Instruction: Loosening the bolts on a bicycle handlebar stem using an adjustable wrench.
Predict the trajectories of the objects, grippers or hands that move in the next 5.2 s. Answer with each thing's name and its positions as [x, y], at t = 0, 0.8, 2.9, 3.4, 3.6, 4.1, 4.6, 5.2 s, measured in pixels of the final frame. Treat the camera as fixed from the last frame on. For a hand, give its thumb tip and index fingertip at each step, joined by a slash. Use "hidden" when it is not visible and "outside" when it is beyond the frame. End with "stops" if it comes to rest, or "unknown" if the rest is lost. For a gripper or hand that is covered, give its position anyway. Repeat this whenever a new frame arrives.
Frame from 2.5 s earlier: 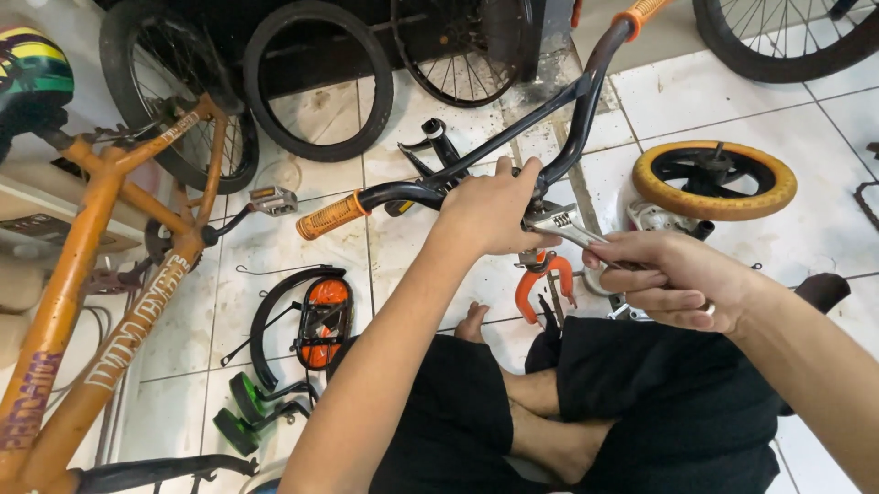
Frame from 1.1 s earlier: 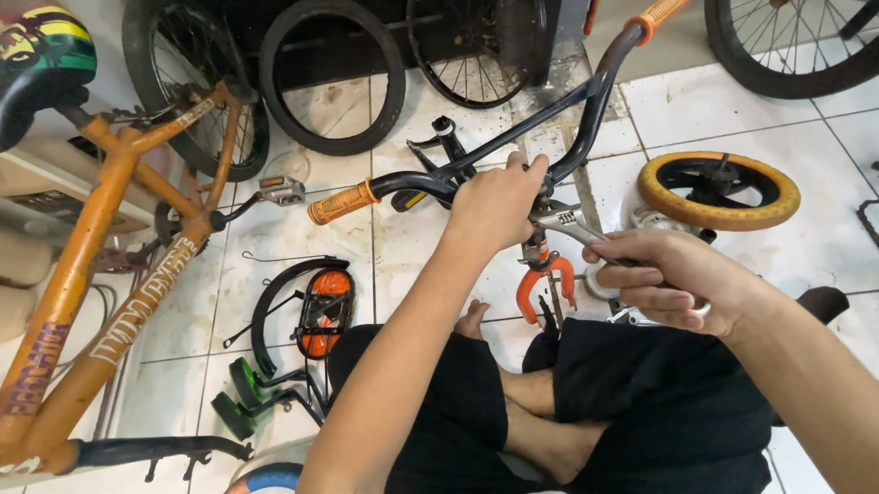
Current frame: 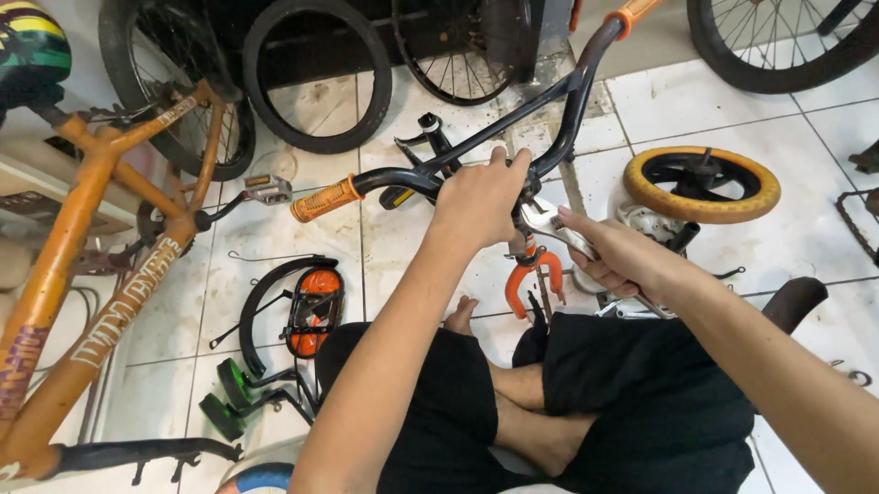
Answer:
black handlebar with orange grips and fork: [519, 189] [516, 191] [498, 195] [498, 195] [498, 195] [498, 195] [511, 203] [508, 201]
silver adjustable wrench: [591, 251] [588, 256] [566, 242] [565, 246] [565, 243] [564, 247] [588, 241] [593, 250]
left hand: [515, 247]/[521, 171] [501, 230]/[512, 165] unknown
right hand: [555, 214]/[583, 266] [560, 233]/[578, 269] [539, 220]/[576, 273] [547, 222]/[575, 271] [548, 220]/[576, 273] [540, 221]/[579, 267] [547, 212]/[590, 260] [541, 219]/[569, 259]

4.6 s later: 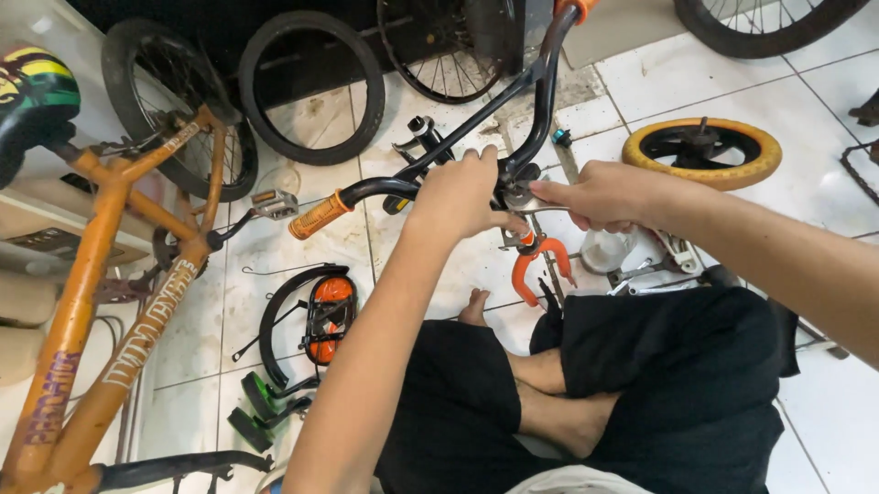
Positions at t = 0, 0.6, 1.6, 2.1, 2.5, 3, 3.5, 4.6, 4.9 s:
silver adjustable wrench: [584, 207] [590, 215] [591, 219] [567, 251] [476, 263] [572, 262] [589, 226] [557, 257] [478, 264]
left hand: [524, 236]/[491, 158] [533, 221]/[500, 157] [528, 234]/[502, 165] [499, 250]/[503, 151] [487, 221]/[500, 163] [515, 143]/[508, 163] [523, 156]/[517, 158] [511, 157]/[504, 170] [516, 156]/[509, 166]
right hand: [541, 183]/[587, 225] [536, 191]/[567, 227] [541, 194]/[566, 230] [531, 222]/[529, 238] [473, 241]/[470, 236] [544, 230]/[529, 245] [546, 209]/[557, 243] [513, 232]/[526, 244] [466, 242]/[464, 236]

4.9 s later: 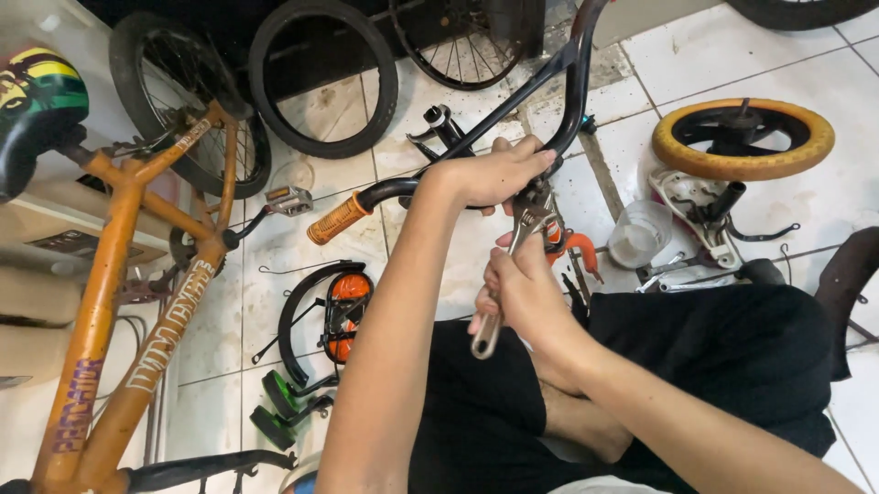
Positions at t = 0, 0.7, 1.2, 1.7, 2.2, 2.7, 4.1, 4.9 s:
silver adjustable wrench: [507, 274] [618, 268] [628, 248] [554, 279] [517, 281] [597, 271] [485, 251] [600, 281]
right hand: [493, 251]/[490, 244] [582, 238]/[566, 264] [580, 226]/[561, 249] [520, 256]/[527, 252] [509, 261]/[499, 249] [563, 240]/[549, 249] [467, 246]/[478, 234] [568, 243]/[549, 261]

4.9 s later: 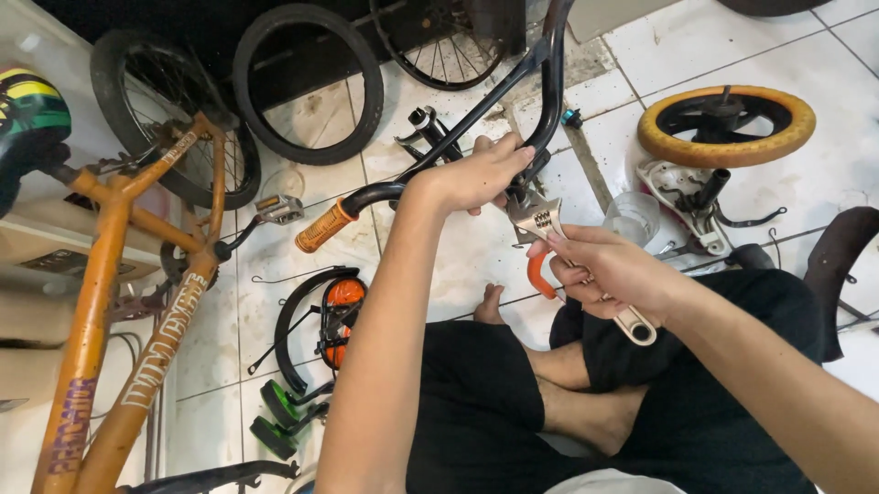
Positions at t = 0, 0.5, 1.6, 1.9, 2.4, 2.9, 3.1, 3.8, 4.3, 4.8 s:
silver adjustable wrench: [584, 272] [600, 255] [593, 261] [535, 300] [607, 267] [600, 252] [592, 256] [502, 273] [494, 263] [575, 288]
left hand: [529, 152]/[522, 163] [533, 153]/[524, 160] [532, 151]/[522, 168] [539, 146]/[529, 160] [533, 150]/[527, 161] [530, 148]/[525, 163] [530, 148]/[524, 163] [527, 149]/[522, 157] [527, 151]/[519, 159] [531, 198]/[522, 155]
right hand: [551, 236]/[533, 254] [557, 223]/[552, 250] [542, 229]/[556, 243] [489, 276]/[494, 286] [562, 230]/[563, 247] [552, 221]/[554, 234] [543, 224]/[555, 234] [479, 251]/[485, 233] [484, 243]/[485, 234] [561, 260]/[562, 257]

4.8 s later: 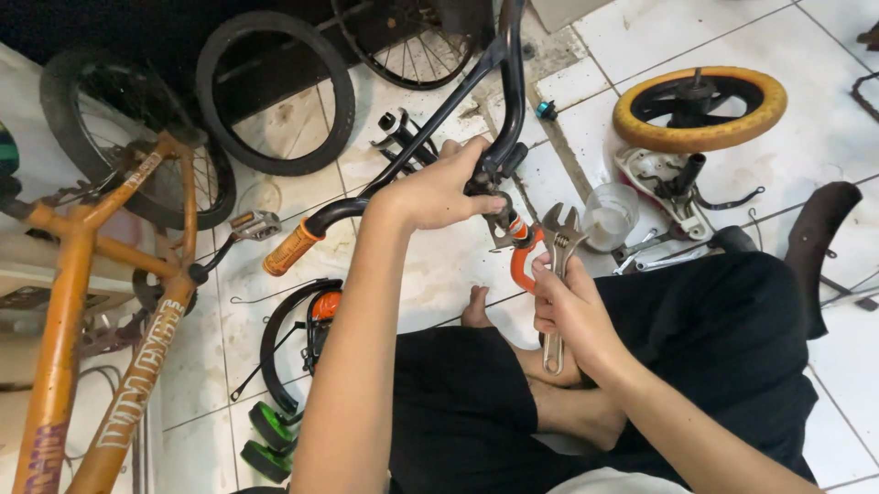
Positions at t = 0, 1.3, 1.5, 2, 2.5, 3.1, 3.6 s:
black handlebar with orange grips and fork: [486, 172] [503, 168] [516, 154] [538, 161] [529, 178] [530, 171] [499, 171]
silver adjustable wrench: [556, 288] [666, 260] [654, 257] [642, 261] stops
left hand: [499, 204]/[487, 159] [523, 190]/[514, 163] [535, 172]/[524, 148] [554, 172]/[546, 155] [536, 199]/[540, 152] [539, 184]/[539, 149] [518, 174]/[518, 155]
right hand: [535, 265]/[537, 261] [671, 244]/[674, 241] [677, 240]/[686, 238] [745, 238]/[750, 218] [716, 261]/[702, 252] [679, 237]/[674, 238] [664, 270]/[663, 258]

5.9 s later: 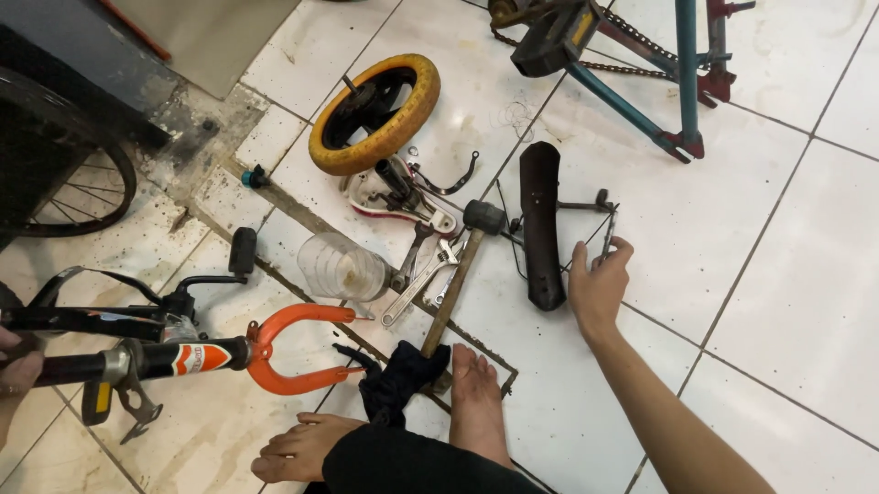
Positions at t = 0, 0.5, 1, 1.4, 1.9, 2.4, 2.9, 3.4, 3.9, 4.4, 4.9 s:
black handlebar with orange grips and fork: hidden [5, 365] outside outside outside outside outside outside outside outside outside
dark Y-shaped socket wrench: [577, 206] [558, 205] [566, 195] [583, 201] [561, 178] [548, 161] [555, 141] [530, 175] [361, 291] [176, 396] [178, 360]
silver ring spanner: [608, 239] [574, 278] [574, 278] [574, 278] [574, 278] [574, 278] [574, 278] [574, 278] [574, 278] hidden hidden
black fender with wire stays: [540, 225] [540, 225] [537, 249] [545, 270] [526, 257] stops
right hand: [583, 244]/[608, 241] [541, 216]/[552, 188] [553, 191]/[562, 200] [569, 187]/[564, 190] [532, 172]/[531, 165] [502, 181]/[493, 177] [500, 153]/[499, 144] [473, 202]/[468, 196] [266, 342]/[277, 341] outside [42, 415]/[82, 425]

